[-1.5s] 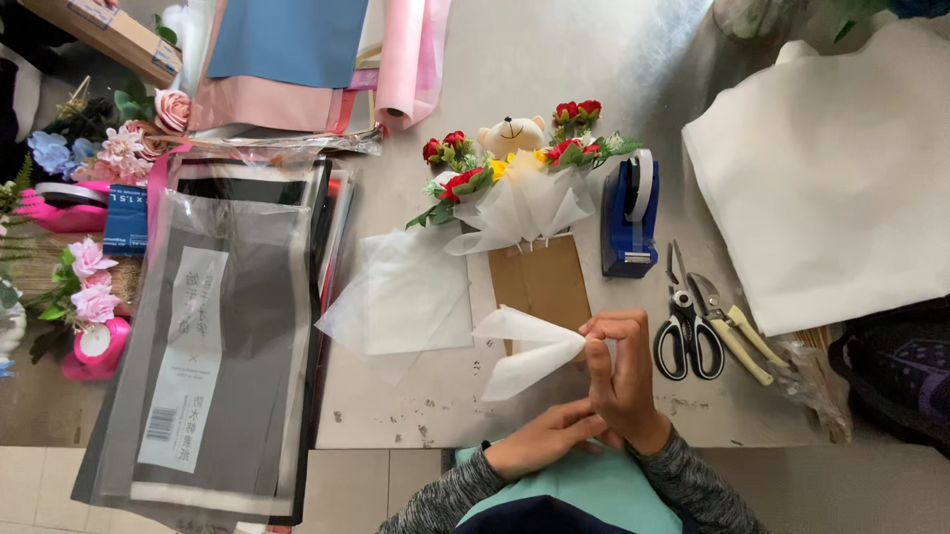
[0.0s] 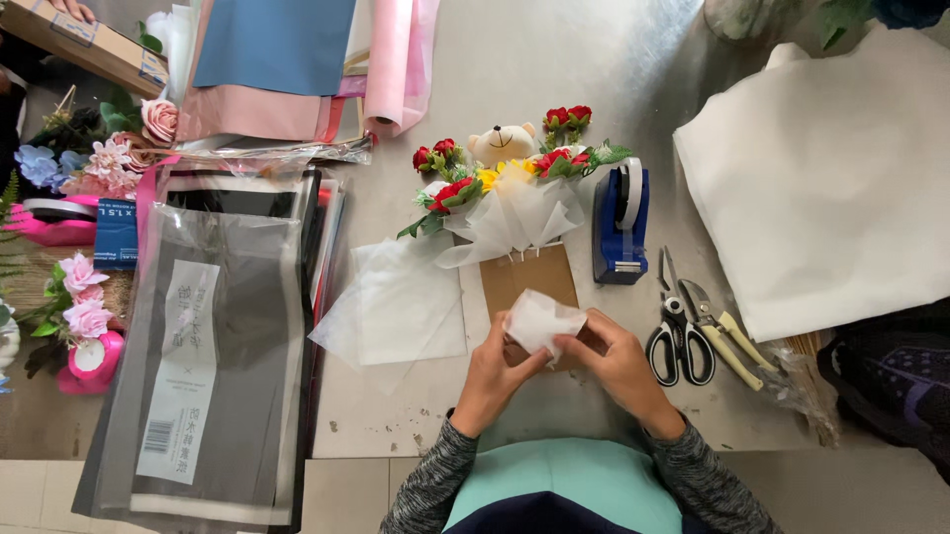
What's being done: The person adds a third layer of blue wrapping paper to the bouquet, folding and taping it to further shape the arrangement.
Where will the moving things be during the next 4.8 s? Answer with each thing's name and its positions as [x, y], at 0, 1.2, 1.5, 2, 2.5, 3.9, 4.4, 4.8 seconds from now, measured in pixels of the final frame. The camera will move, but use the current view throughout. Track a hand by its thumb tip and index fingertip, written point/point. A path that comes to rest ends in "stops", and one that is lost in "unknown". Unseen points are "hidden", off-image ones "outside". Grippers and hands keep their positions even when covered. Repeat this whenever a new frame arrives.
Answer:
folded white tissue sheet: [543, 322] [531, 321] [549, 353] [568, 254] [555, 212] stops
left hand: [551, 352]/[526, 320] [528, 361]/[523, 354] [541, 390]/[527, 351] [528, 341]/[526, 336] [539, 309]/[544, 279] [549, 297]/[553, 264] stops
right hand: [554, 336]/[554, 330] [566, 373]/[580, 325] [547, 393]/[546, 369] [538, 278]/[547, 279] [551, 237]/[574, 210] [608, 221]/[628, 211] [571, 238]/[564, 218] [629, 260]/[628, 256]

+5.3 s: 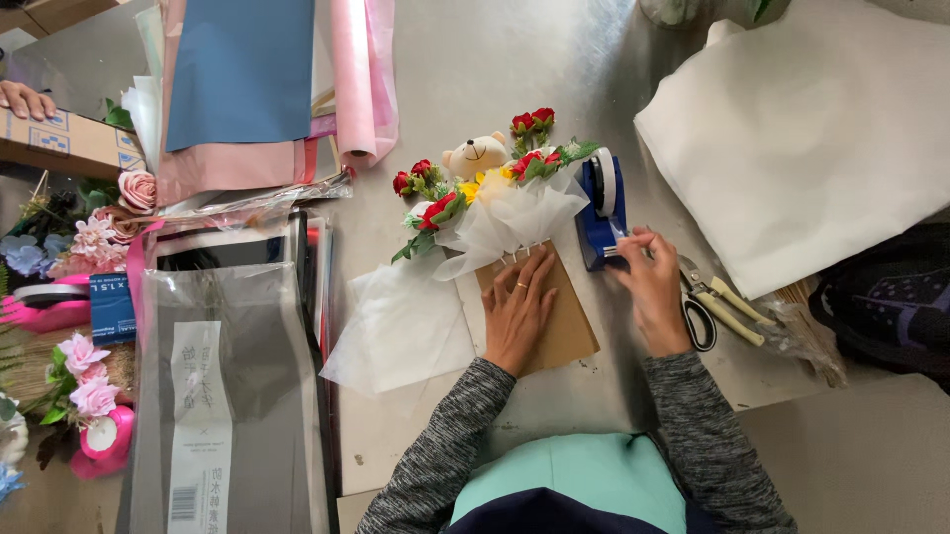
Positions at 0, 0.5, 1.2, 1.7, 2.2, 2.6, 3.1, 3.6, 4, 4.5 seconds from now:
right hand: [619, 241]/[624, 247] [618, 271]/[626, 274] [548, 281]/[533, 254] [543, 241]/[543, 202] [546, 241]/[547, 217] [545, 241]/[549, 219] [544, 241]/[552, 219] [554, 238]/[550, 224] [556, 239]/[553, 209] [570, 264]/[553, 250]

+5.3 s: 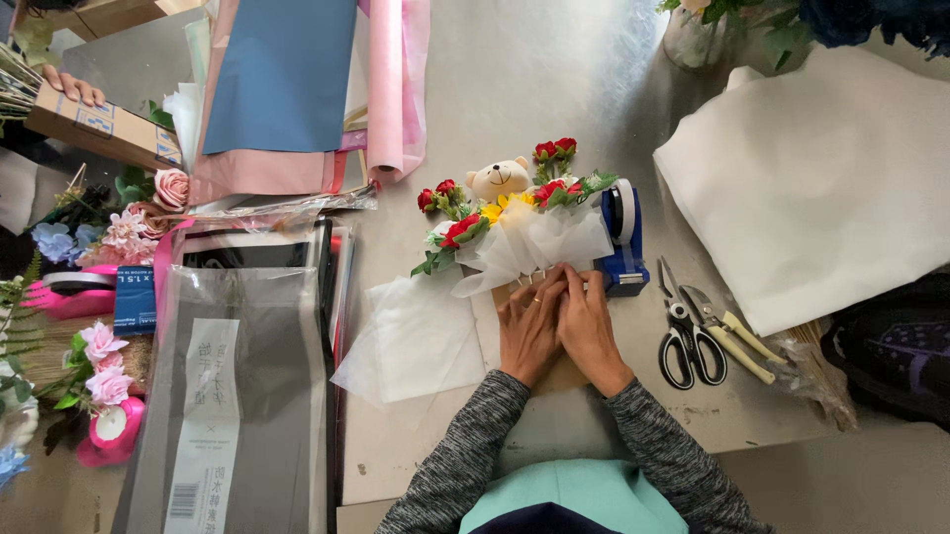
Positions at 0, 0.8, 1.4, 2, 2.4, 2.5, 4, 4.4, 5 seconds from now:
folded white tissue sheet: [573, 237] [554, 232] stops
translucent white tissue sheet: [405, 341] [405, 341] [405, 341] [405, 341] [405, 341] [405, 341] [405, 341] [421, 336] [428, 344]
left hand: [562, 309]/[565, 285] [558, 312]/[568, 278] [557, 310]/[567, 278] [558, 313]/[556, 295] [558, 309]/[554, 296] [559, 311]/[554, 295] [440, 364]/[435, 368] [446, 370]/[437, 374] [404, 385]/[406, 381]
right hand: [567, 296]/[564, 263] [556, 242]/[568, 227] [581, 286]/[578, 266] [567, 286]/[566, 263] [565, 291]/[565, 262] [566, 290]/[566, 262] [550, 367]/[535, 359] [457, 369]/[441, 360] [457, 370]/[451, 354]

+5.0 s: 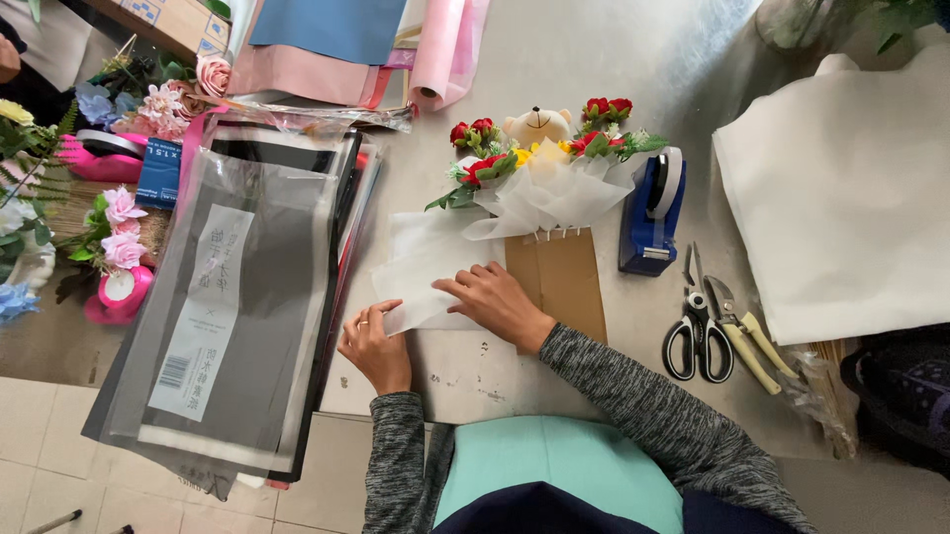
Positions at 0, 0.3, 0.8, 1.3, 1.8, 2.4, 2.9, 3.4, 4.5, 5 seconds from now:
translucent white tissue sheet: [427, 279] [418, 297] [470, 343] [508, 323] [513, 313] [527, 320] [518, 315] [520, 318] [557, 316] [563, 322]
left hand: [395, 312]/[398, 309] [385, 316]/[365, 318] [424, 311]/[465, 274] [448, 322]/[490, 293] [460, 323]/[492, 305] [500, 317]/[498, 311] [490, 325]/[489, 318] [487, 330]/[495, 340] [533, 354]/[542, 355] [540, 356]/[529, 381]
right hand: [450, 309]/[447, 290] [460, 306]/[466, 306] [494, 385]/[458, 360] [499, 394]/[495, 342] [549, 341]/[530, 332] [573, 328]/[560, 310] [545, 378]/[521, 368] [511, 344]/[502, 365] [582, 334]/[579, 348] [583, 342]/[582, 352]

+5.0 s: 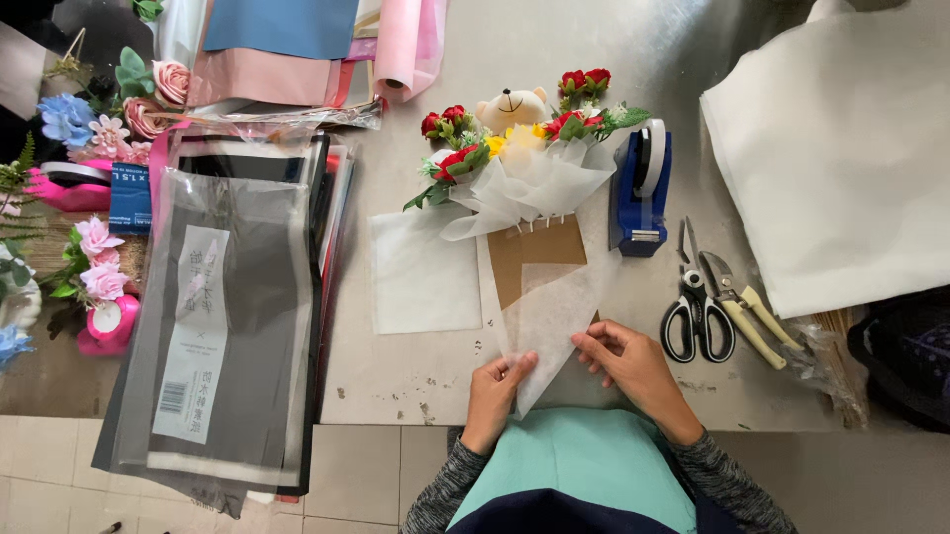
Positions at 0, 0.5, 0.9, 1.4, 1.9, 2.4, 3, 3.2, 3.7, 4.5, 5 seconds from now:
translucent white tissue sheet: [552, 320] [561, 316] [562, 285] [573, 348] [533, 329] [557, 360] [538, 349] [538, 368] [533, 373] [542, 368] [578, 363]
left hand: [533, 355]/[524, 382] [525, 358]/[493, 351] [598, 358]/[608, 324] [580, 350]/[594, 335] [572, 405]/[526, 257] [579, 355]/[575, 337] [541, 336]/[548, 352] [550, 343]/[552, 341] [551, 339]/[549, 340] [565, 352]/[560, 351] [579, 358]/[572, 364]
right hand: [575, 339]/[575, 349] [587, 332]/[590, 336] [564, 362]/[571, 357] [603, 341]/[612, 340] [576, 335]/[581, 345] [575, 346]/[587, 358] [552, 342]/[552, 336] [557, 340]/[568, 342] [566, 334]/[568, 330] [577, 356]/[581, 344] [588, 370]/[597, 375]

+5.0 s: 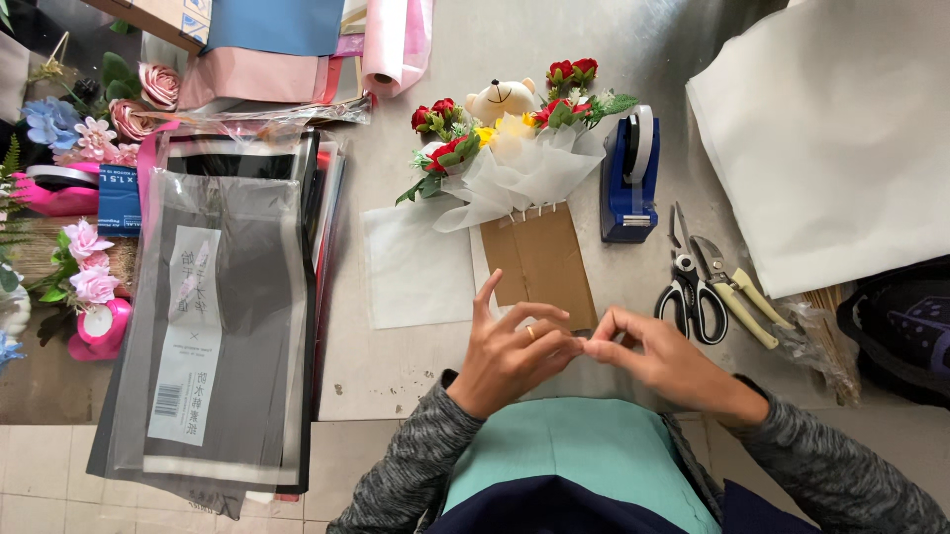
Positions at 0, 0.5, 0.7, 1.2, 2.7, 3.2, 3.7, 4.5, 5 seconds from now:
translucent white tissue sheet: [577, 346] [535, 362] [526, 348] [510, 336] [542, 353] [535, 370] [544, 355] [513, 434] [564, 378]
left hand: [578, 340]/[572, 346] [524, 306]/[529, 308] [505, 295]/[511, 295] [492, 277]/[501, 279] [557, 308]/[559, 304] [564, 334]/[562, 331] [573, 340]/[558, 293] [576, 390]/[582, 407] [606, 410]/[561, 339]
right hand: [588, 352]/[596, 358] [637, 212]/[645, 209] [635, 207]/[640, 213] [634, 239]/[647, 244] [563, 311]/[576, 240] [575, 337]/[558, 315] [574, 322]/[577, 318] [589, 391]/[592, 398] [584, 354]/[590, 351]

